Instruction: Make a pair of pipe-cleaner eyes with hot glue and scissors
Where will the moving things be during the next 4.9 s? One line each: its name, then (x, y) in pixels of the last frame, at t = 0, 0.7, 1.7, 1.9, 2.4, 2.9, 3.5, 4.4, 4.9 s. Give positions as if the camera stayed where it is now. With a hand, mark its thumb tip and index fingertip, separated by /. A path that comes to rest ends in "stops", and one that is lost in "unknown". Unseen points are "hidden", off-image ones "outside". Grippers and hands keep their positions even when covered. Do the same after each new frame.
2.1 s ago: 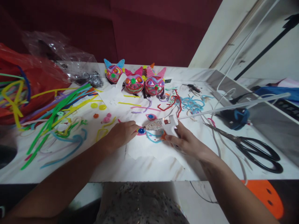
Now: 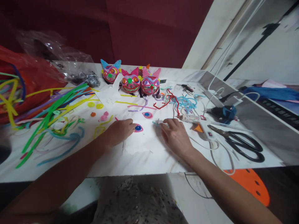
white hot glue gun: (199, 123) (199, 123) (199, 123) (199, 123) (199, 123) (199, 123) (202, 121) (218, 119) (166, 131)
light blue pipe cleaner: (158, 124) (163, 121) stops
right hand: (161, 130)/(157, 128) (142, 128)/(136, 127) (146, 125)/(138, 124) (148, 125)/(139, 124) (150, 127)/(140, 124) (168, 119)/(160, 118) (209, 124)/(203, 121) (214, 139)/(213, 133) (168, 149)/(180, 149)

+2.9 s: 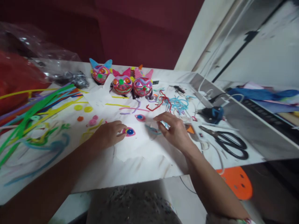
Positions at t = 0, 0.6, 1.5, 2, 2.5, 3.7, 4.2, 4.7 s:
white hot glue gun: (192, 126) (194, 123) (210, 123) (159, 137) (151, 136) (148, 136) stops
right hand: (161, 123)/(154, 122) (201, 126)/(195, 123) (207, 143)/(205, 137) (161, 155)/(174, 154) (153, 153)/(159, 152) (150, 153)/(152, 150) (149, 152)/(154, 151) (152, 153)/(157, 153)

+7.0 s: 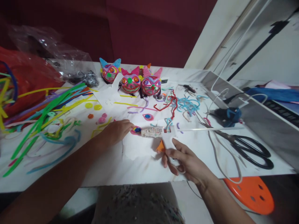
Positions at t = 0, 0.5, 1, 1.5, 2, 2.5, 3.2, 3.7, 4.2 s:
white hot glue gun: (164, 134) (189, 131) (198, 127) (196, 127) stops
right hand: (164, 150)/(170, 150) (191, 144)/(189, 146) (203, 134)/(205, 134) (150, 143)/(139, 135) (144, 142)/(135, 134) stops

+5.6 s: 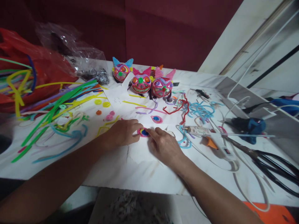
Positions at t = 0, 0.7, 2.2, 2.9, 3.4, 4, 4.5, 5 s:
torn white paper sheet: (145, 146) (145, 146) (145, 146) (145, 146) (145, 146) (145, 146) (145, 146) (152, 144)
left hand: (137, 134)/(141, 131) (137, 134)/(141, 131) (137, 134)/(142, 130) (137, 134)/(140, 133) (136, 133)/(138, 132) (134, 123)/(139, 123) (140, 137)/(142, 126) (141, 135)/(143, 129)
right hand: (151, 138)/(145, 131) (152, 139)/(146, 132) (152, 137)/(147, 133) (153, 137)/(146, 129) (155, 134)/(150, 131) (161, 133)/(157, 135) (170, 125)/(167, 122) (156, 121)/(157, 117)

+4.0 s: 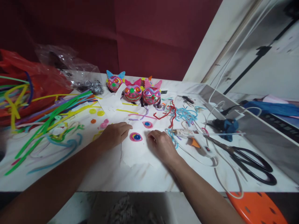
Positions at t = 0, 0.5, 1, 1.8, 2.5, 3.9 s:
pink and blue pipe-cleaner eye: (148, 124) (148, 124) (148, 124) (150, 136) stops
left hand: (127, 130)/(132, 130) (133, 142)/(134, 132) (134, 140)/(136, 134) (134, 139)/(135, 135) (134, 139)/(135, 135) (128, 131)/(128, 130)
right hand: (152, 137)/(148, 139) (160, 129)/(157, 127) (147, 127)/(148, 123) (154, 139)/(151, 130) (154, 139)/(147, 130) (152, 137)/(148, 127)

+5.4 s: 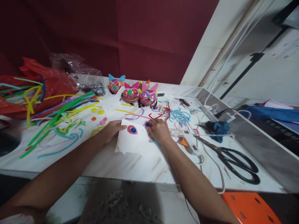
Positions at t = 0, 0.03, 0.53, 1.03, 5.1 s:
black scissors: (225, 156) (225, 156) (225, 156) (225, 156) (184, 180)

